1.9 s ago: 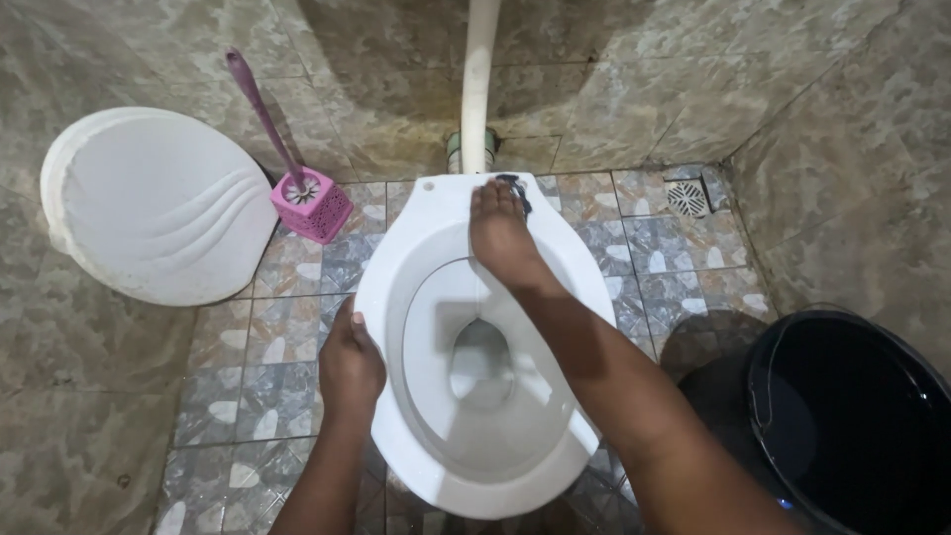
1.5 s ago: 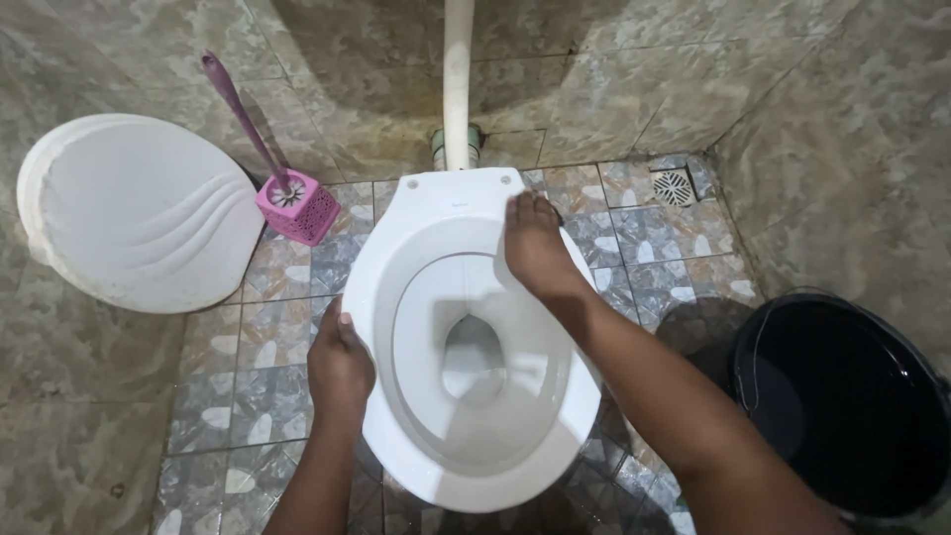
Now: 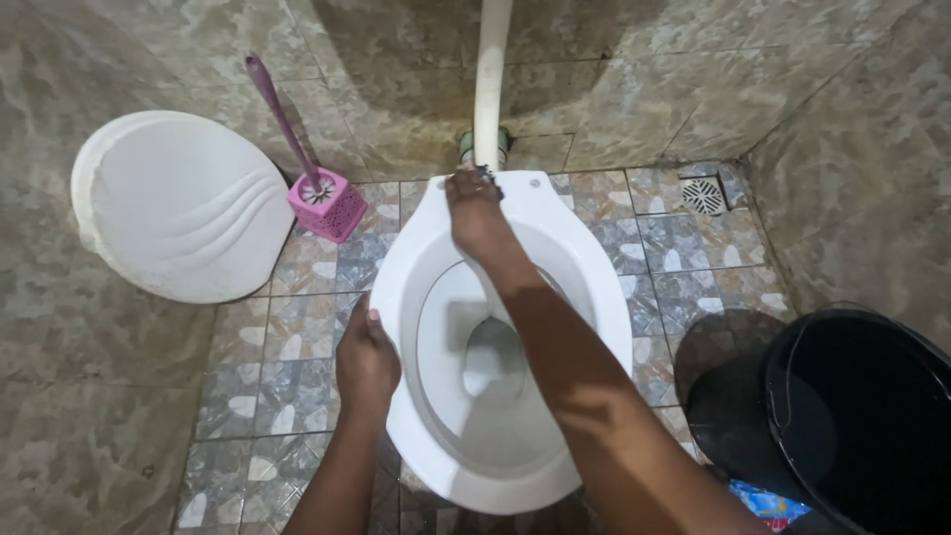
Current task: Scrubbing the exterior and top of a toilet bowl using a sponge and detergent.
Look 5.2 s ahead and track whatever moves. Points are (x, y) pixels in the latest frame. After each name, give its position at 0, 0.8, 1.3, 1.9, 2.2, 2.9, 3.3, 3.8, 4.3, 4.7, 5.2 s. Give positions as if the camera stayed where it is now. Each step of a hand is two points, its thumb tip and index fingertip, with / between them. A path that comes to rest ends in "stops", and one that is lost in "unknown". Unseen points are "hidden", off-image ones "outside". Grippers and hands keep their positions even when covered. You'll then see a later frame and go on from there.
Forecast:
dark scrubbing sponge: (478, 184) (475, 183) (403, 254) (401, 246) (412, 242) (440, 239) (497, 188) (494, 191) (487, 185) (442, 225) (439, 222)
left hand: (372, 307)/(369, 291) (372, 305)/(373, 287) (372, 306)/(367, 290) (373, 307)/(367, 289) (373, 307)/(366, 292) (373, 307)/(370, 290) (372, 306)/(360, 285) (439, 274)/(404, 232) (481, 217)/(474, 171) (430, 249)/(439, 212) (427, 236)/(428, 202)
right hand: (466, 197)/(455, 180) (463, 201)/(447, 188) (400, 282)/(374, 270) (394, 267)/(373, 266) (409, 273)/(377, 261) (454, 219)/(436, 196) (516, 173)/(512, 156) (485, 185)/(492, 177) (532, 160)/(528, 145) (545, 153)/(543, 148) (538, 154)/(533, 150)

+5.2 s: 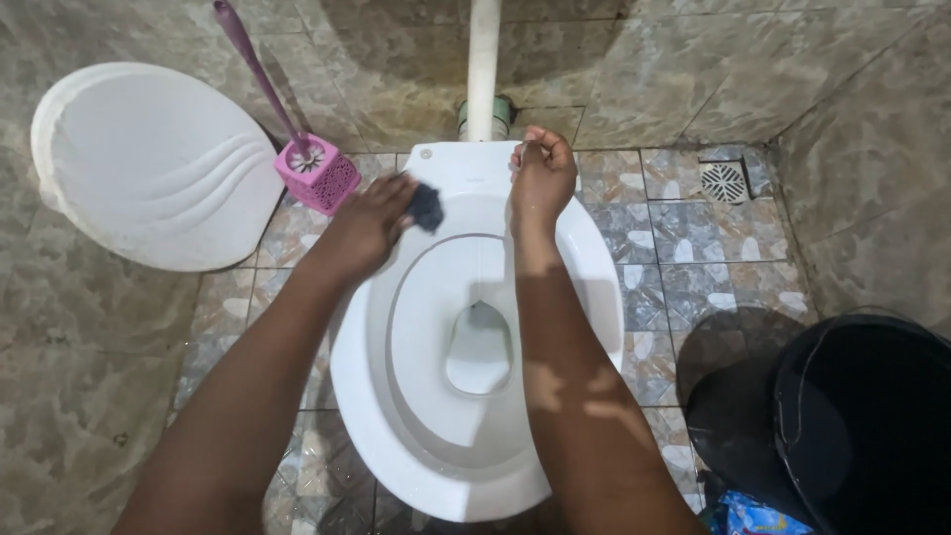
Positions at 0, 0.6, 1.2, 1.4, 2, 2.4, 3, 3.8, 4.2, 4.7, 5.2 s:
dark scrubbing sponge: (422, 205) (368, 301) (419, 202) (400, 233) (410, 216) (451, 188) (411, 191) (485, 179) (541, 195) (568, 213) (536, 203)
left hand: (408, 220)/(412, 183) (349, 318)/(364, 280) (406, 217)/(406, 180) (393, 253)/(393, 212) (401, 237)/(390, 197) (446, 207)/(435, 164) (409, 202)/(364, 164) (404, 245)/(385, 201) stops
right hand: (533, 133)/(528, 129) (532, 135)/(529, 130) (530, 135)/(527, 132) (530, 134)/(528, 131) (526, 137)/(523, 135) (519, 140)/(517, 136) (422, 222)/(402, 190) (485, 200)/(464, 167) (526, 215)/(539, 185) (549, 236)/(549, 198) (549, 218)/(544, 179)

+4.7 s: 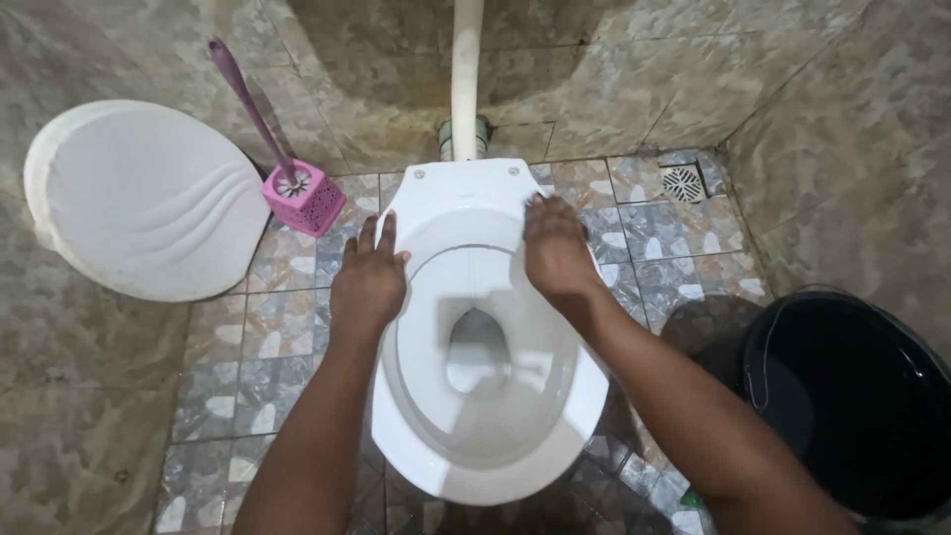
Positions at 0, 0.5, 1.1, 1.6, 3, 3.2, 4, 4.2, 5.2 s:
dark scrubbing sponge: (553, 213) (523, 204) (533, 206) (539, 229) (485, 185) (465, 171) (442, 171) (422, 182) (497, 176)
right hand: (537, 234)/(535, 200) (536, 217)/(529, 183) (566, 225)/(524, 191) (572, 241)/(529, 207) (477, 186)/(464, 180) (450, 175)/(443, 164) (433, 181)/(417, 165) (411, 199)/(398, 183) (475, 188)/(478, 163)

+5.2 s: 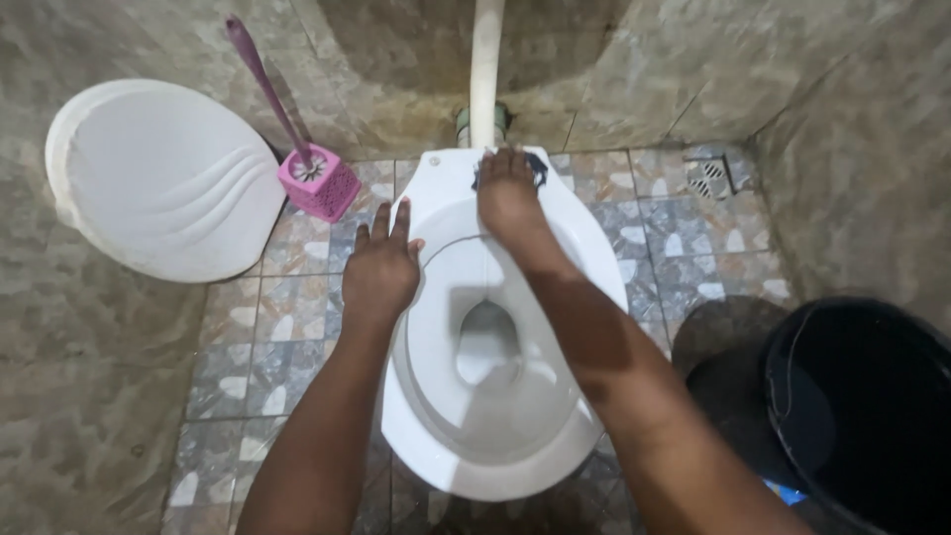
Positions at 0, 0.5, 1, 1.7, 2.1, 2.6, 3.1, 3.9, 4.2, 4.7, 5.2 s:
dark scrubbing sponge: (514, 169) (545, 185) (572, 205) (442, 203) (449, 217) (470, 187) (458, 174) (462, 183) (410, 220) (415, 223) (419, 226)
left hand: (420, 245)/(401, 203) (421, 244)/(403, 201) (421, 244)/(402, 201) (422, 243)/(404, 202) (416, 245)/(401, 200) (426, 232)/(396, 202) (460, 178)/(443, 161) (482, 202)/(477, 157) (423, 239)/(435, 194) (432, 229)/(452, 191) (418, 243)/(433, 197)
right hand: (491, 182)/(495, 156) (531, 194)/(538, 164) (547, 223)/(550, 185) (446, 203)/(424, 186) (468, 208)/(451, 180) (488, 181)/(488, 154) (496, 170)/(506, 141) (534, 157)/(546, 143) (532, 157)/(544, 143) (535, 154)/(547, 141) (526, 153)/(534, 139)

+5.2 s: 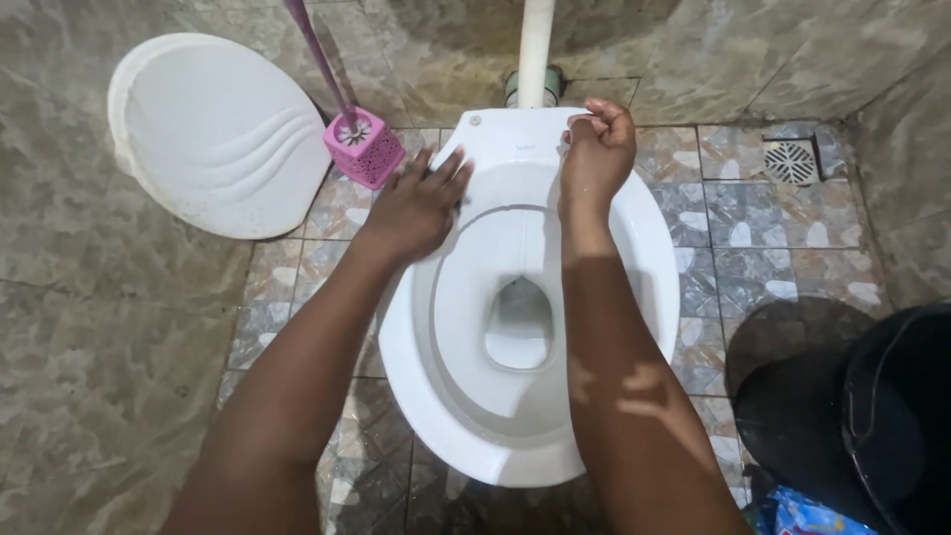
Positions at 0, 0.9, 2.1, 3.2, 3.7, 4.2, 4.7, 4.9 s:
dark scrubbing sponge: (452, 193) (434, 204) (442, 203) (411, 222) (467, 180) (467, 181) (456, 196) (483, 182)
left hand: (449, 212)/(469, 162) (442, 222)/(452, 171) (448, 213)/(466, 167) (445, 251)/(448, 200) (474, 197)/(494, 148) (470, 200)/(472, 128) (458, 202)/(470, 147) (489, 189)/(505, 134)
right hand: (578, 117)/(589, 100) (579, 112)/(580, 105) (566, 119)/(565, 112) (558, 123)/(557, 116) stops

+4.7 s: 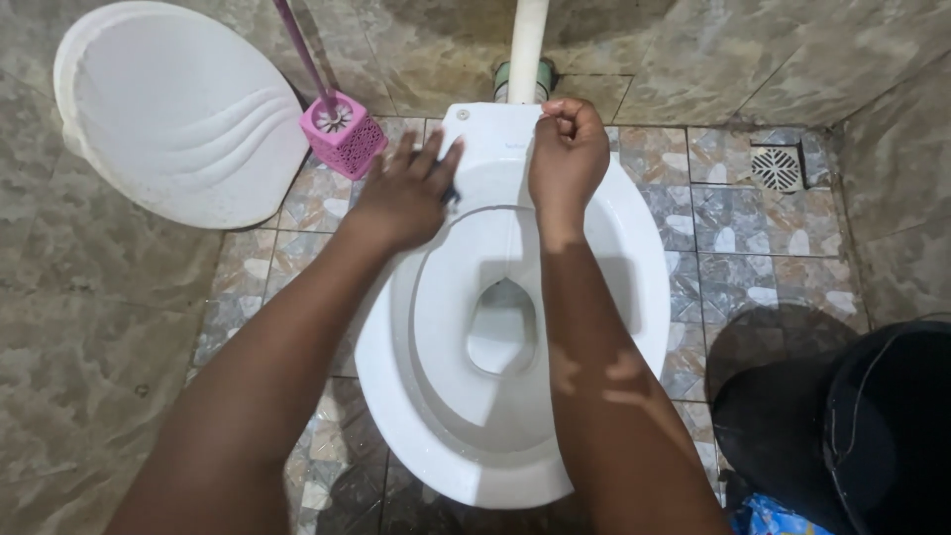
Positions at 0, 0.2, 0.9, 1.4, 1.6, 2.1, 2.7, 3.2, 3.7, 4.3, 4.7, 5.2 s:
dark scrubbing sponge: (441, 192) (470, 178) (446, 178) (484, 161) (485, 162) (533, 166) (556, 172) (600, 186) (608, 226) (619, 234) (594, 197) (619, 244)
left hand: (444, 199)/(457, 140) (477, 185)/(494, 127) (470, 225)/(414, 97) (454, 236)/(405, 130) (455, 237)/(410, 132) (458, 235)/(416, 136) (462, 231)/(418, 136) (462, 233)/(419, 137) (462, 230)/(417, 138) stops
right hand: (550, 116)/(547, 110) (546, 115)/(545, 111) (439, 201)/(434, 155) (496, 166)/(491, 150) (510, 159)/(502, 153) (555, 173)/(550, 161) (578, 182)/(564, 165) (588, 203)/(594, 194) (619, 258)/(608, 247) (641, 260)/(615, 251) (620, 214)/(598, 211) (615, 275)/(614, 259)

